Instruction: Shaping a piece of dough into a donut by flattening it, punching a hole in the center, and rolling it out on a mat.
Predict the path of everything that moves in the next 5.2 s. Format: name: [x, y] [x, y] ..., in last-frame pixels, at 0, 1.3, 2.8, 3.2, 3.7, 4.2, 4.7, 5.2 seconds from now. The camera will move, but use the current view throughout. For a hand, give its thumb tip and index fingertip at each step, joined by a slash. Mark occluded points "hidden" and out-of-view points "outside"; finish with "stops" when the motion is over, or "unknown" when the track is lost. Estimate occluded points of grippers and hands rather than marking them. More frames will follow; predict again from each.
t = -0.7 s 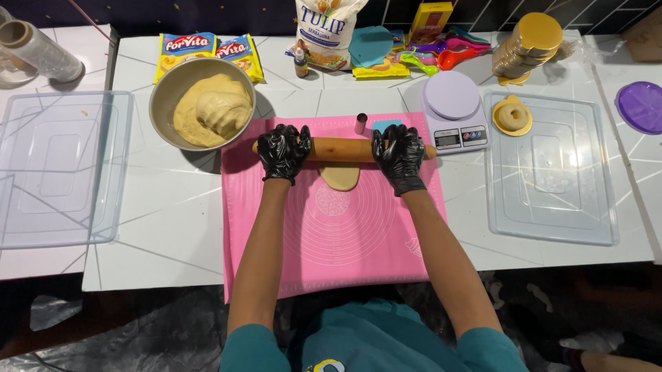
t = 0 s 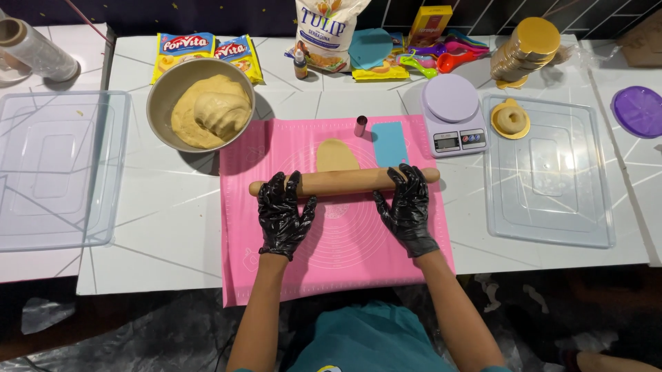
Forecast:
wooden rolling pin: [344, 182] [343, 160] [343, 156] [342, 150] [345, 168] [346, 178] [344, 145] [343, 140]
left hand: [310, 196]/[296, 172] [304, 146]/[292, 154] [304, 144]/[292, 151] [305, 131]/[292, 142] [305, 163]/[295, 154] [314, 189]/[298, 166] [301, 120]/[290, 127] [308, 107]/[297, 116]
right hand: [377, 191]/[389, 169] [377, 148]/[389, 148] [366, 165]/[381, 142] [369, 141]/[383, 137] [372, 170]/[386, 149] [371, 188]/[390, 160] [374, 124]/[389, 133] [381, 117]/[390, 128]

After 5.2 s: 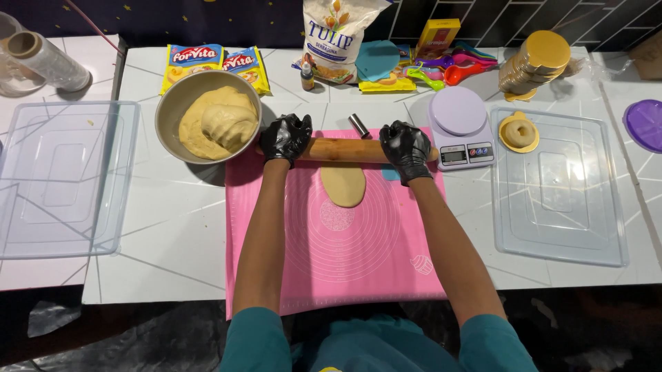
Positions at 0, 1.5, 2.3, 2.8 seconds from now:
wooden rolling pin: [346, 151] [348, 167] [348, 141] [346, 148]
left hand: [313, 119]/[302, 127] [310, 156]/[298, 153] [304, 98]/[299, 111] [303, 120]/[297, 116]
right hand: [385, 129]/[394, 140] [377, 152]/[393, 157] [387, 99]/[392, 111] [384, 110]/[396, 106]

